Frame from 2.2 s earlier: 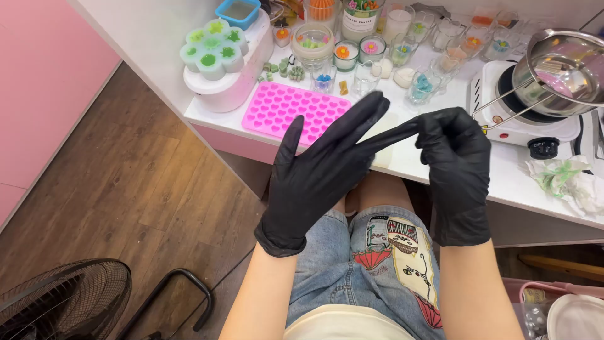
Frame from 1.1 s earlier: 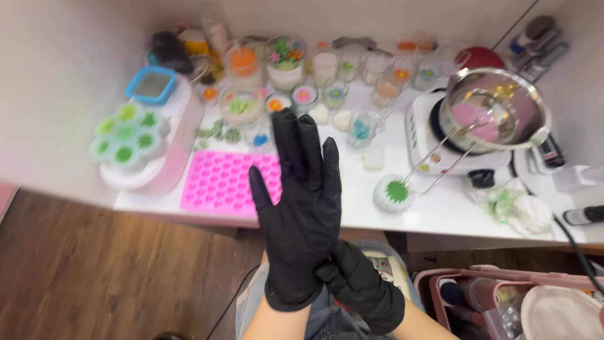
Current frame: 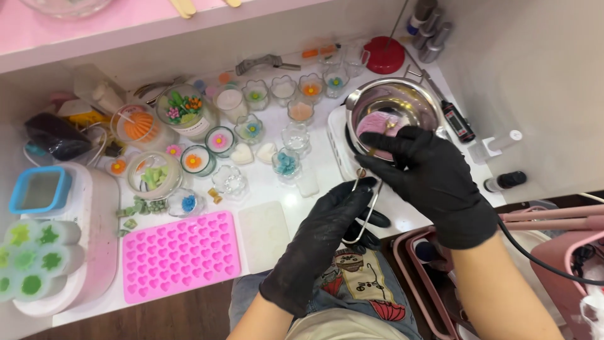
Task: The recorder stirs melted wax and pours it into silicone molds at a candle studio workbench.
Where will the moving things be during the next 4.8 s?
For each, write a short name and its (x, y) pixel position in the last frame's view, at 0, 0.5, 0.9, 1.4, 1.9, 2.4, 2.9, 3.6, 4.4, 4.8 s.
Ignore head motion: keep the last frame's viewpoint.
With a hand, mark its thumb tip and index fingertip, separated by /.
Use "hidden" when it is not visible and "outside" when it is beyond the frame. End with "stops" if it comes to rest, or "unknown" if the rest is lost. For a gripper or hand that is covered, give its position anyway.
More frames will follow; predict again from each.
steel melting pot with wire handle: (393, 119) (390, 114) (387, 117) (379, 115) (363, 100) (358, 112) (314, 173) (213, 208) (202, 233) (196, 241)
long gold stirring spoon: (369, 161) (380, 139) (400, 114) (393, 118) (399, 101) (399, 115) (324, 150) (224, 197) (240, 223) (241, 231)
left hand: (358, 194)/(368, 184) (368, 188)/(385, 192) (375, 193)/(386, 191) (367, 186)/(377, 191) (347, 189)/(356, 183) (337, 200)/(348, 199) (290, 260)/(303, 256) (225, 303)/(235, 292) (214, 328)/(216, 309) (210, 335)/(207, 316)
right hand: (370, 160)/(372, 135) (386, 178)/(370, 155) (436, 113)/(434, 107) (453, 111)/(444, 114) (464, 117)/(454, 108) (475, 131)/(464, 126) unknown

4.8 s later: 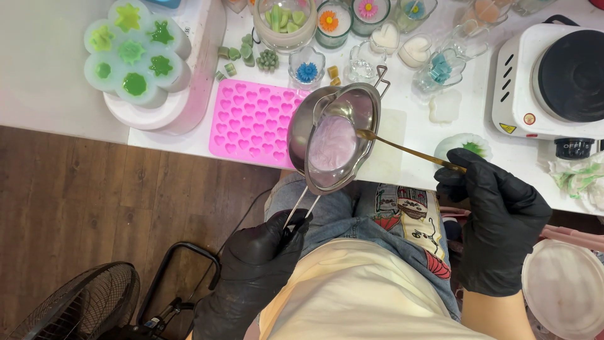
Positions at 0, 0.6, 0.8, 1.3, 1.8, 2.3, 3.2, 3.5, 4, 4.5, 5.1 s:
steel melting pot with wire handle: (335, 137) (337, 138) (338, 140) (339, 140) (339, 139) (341, 139) (334, 137) (335, 137) (333, 131) (339, 121) (347, 121)
left hand: (301, 233)/(301, 215) (303, 233)/(300, 214) (300, 233)/(298, 212) (300, 234)/(299, 210) (301, 235)/(299, 211) (301, 235)/(301, 213) (298, 237)/(301, 219) (299, 237)/(302, 218) (300, 231)/(301, 213) (305, 216)/(306, 199) (308, 216)/(311, 194)
right hand: (476, 164)/(462, 155) (464, 167)/(453, 157) (461, 169)/(451, 159) (460, 168)/(452, 157) (461, 168)/(452, 158) (464, 169)/(453, 158) (463, 167)/(453, 156) (462, 167)/(453, 156) (467, 166)/(455, 153) stops

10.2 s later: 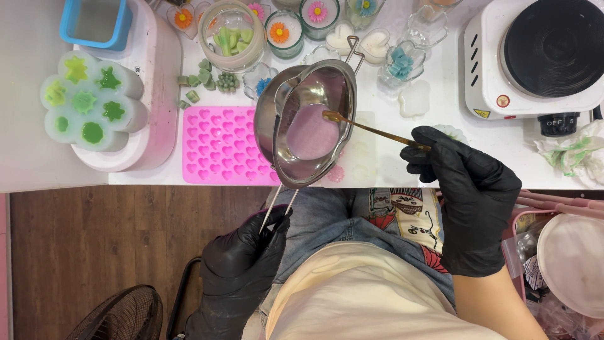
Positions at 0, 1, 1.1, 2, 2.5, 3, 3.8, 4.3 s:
steel melting pot with wire handle: (306, 123) (304, 97) stops
left hand: (282, 234)/(278, 213) (284, 207)/(281, 187) stops

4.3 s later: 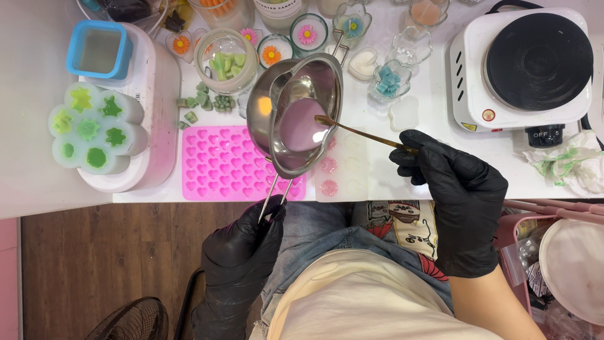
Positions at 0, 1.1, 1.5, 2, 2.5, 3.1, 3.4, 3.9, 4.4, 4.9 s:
steel melting pot with wire handle: (295, 114) (292, 109) (293, 112) (293, 112) (292, 109) (293, 109) (293, 109) (310, 113) (321, 114) (323, 114)
left hand: (280, 220)/(277, 201) (276, 219)/(273, 200) (277, 218)/(274, 199) (278, 217)/(274, 200) (275, 216)/(272, 198) (274, 220)/(271, 201) (275, 219)/(272, 200) (288, 221)/(284, 202) (294, 220)/(291, 198) (296, 219)/(293, 195)
right hand: (425, 149)/(413, 134) (425, 148)/(414, 134) (426, 150)/(415, 135) (426, 149)/(415, 135) (426, 149)/(415, 134) (428, 151)/(416, 136) (428, 151)/(416, 136) (433, 151)/(421, 136) (438, 152)/(426, 137) (439, 153)/(429, 138)

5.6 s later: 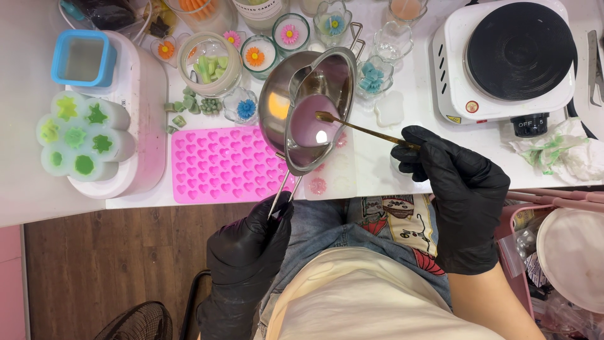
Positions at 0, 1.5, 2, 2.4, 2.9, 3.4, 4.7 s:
steel melting pot with wire handle: (308, 110) (304, 109) (315, 131) stops
long gold stirring spoon: (367, 131) (367, 132) (366, 133) (367, 134) (367, 134) (368, 135) (362, 147)
left hand: (288, 216)/(283, 193) (284, 220)/(279, 200) (290, 234)/(287, 217) stops
right hand: (428, 146)/(418, 131) (429, 146)/(417, 132) (427, 147)/(415, 132) (427, 148)/(415, 133) (427, 146)/(415, 134) (427, 147)/(415, 133) (413, 151)/(401, 139)

